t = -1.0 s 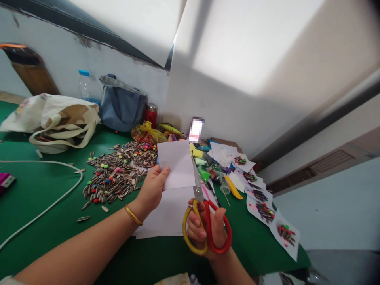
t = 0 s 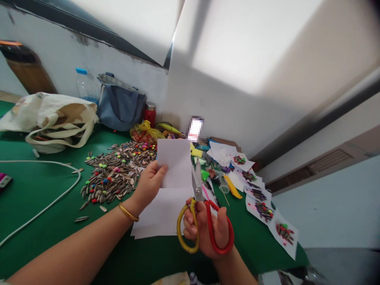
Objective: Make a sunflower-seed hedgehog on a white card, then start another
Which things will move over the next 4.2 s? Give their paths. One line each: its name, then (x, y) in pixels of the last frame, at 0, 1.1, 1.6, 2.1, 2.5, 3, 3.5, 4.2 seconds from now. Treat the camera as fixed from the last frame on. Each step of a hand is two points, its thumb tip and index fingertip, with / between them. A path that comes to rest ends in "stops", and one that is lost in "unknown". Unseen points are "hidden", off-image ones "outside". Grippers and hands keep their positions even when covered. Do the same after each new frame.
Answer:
red and yellow handled scissors: (201, 208) (204, 205) (206, 205) (206, 205) (206, 204) (208, 203) stops
small white card: (175, 163) (180, 169) (182, 170) (183, 171) (181, 170) (185, 174) (184, 174) (185, 177)
left hand: (169, 167)/(170, 165) (174, 172)/(176, 168) (176, 173)/(178, 170) (177, 173)/(178, 171) (174, 172)/(174, 172) (178, 176)/(180, 173) stops
right hand: (225, 206)/(190, 203) (223, 205)/(194, 200) (230, 206)/(199, 213) (230, 205)/(200, 209) (227, 201)/(200, 207) (225, 199)/(202, 204) (225, 201)/(201, 204) (229, 200)/(206, 207)

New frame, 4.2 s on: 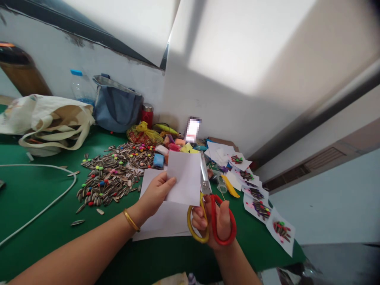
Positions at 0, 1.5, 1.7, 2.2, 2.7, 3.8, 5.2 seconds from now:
red and yellow handled scissors: (208, 201) hidden (239, 213) stops
small white card: (183, 178) (178, 171) (180, 171) (177, 201) (178, 196) (175, 199) (170, 200)
black pen: hidden (215, 200) (215, 199) (216, 198) (216, 197) (195, 189) (187, 201)
left hand: (178, 178)/(179, 175) (173, 173)/(174, 171) (175, 176)/(177, 175) (173, 182)/(171, 181) (165, 186)/(170, 179) (160, 185)/(163, 185) (160, 191)/(164, 185)
right hand: (227, 199)/(204, 208) (222, 199)/(219, 189) (194, 183)/(194, 174) (189, 196)/(186, 196) (213, 185)/(213, 186) (187, 184)/(188, 178) (174, 201)/(171, 201)

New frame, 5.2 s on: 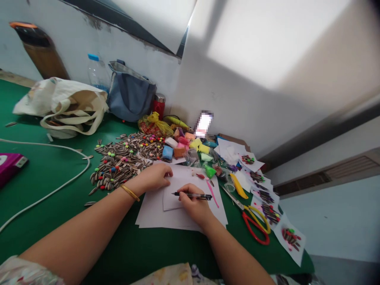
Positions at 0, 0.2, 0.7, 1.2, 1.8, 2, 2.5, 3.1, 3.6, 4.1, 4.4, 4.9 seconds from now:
black pen: (194, 196) (190, 199) (189, 199) (187, 200) (188, 199) (189, 199) (190, 197) (191, 197) (188, 201) (188, 200) (190, 199) (193, 198)

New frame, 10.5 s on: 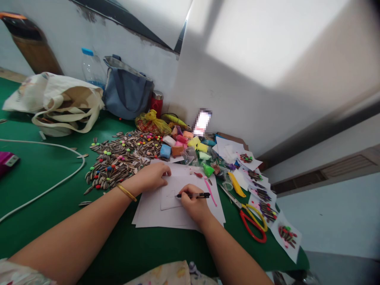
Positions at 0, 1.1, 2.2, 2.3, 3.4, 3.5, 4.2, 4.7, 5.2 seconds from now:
black pen: (194, 196) (190, 195) (199, 189) (199, 189) (204, 193) (201, 195) (195, 198) (201, 194) (206, 191)
right hand: (184, 194)/(180, 196) (180, 191)/(176, 191) (191, 184)/(187, 184) (191, 184)/(188, 185) (194, 189)/(193, 191) (191, 192)/(190, 195) (184, 195)/(183, 198) (191, 192)/(191, 196) (198, 189)/(197, 193)

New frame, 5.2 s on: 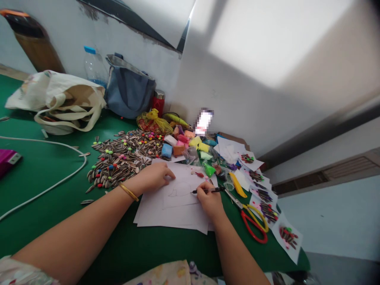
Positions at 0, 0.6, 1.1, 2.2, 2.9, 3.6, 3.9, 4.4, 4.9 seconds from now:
black pen: (208, 191) (211, 190) (208, 190) (196, 197) (193, 196) (198, 194) (194, 199) (190, 199) (197, 196)
right hand: (199, 189)/(198, 193) (202, 186)/(200, 190) (200, 188)/(199, 192) (185, 193)/(184, 194) (183, 193)/(180, 194) (187, 191)/(185, 193) (183, 195)/(181, 197) (180, 197)/(178, 198) (186, 193)/(184, 195)

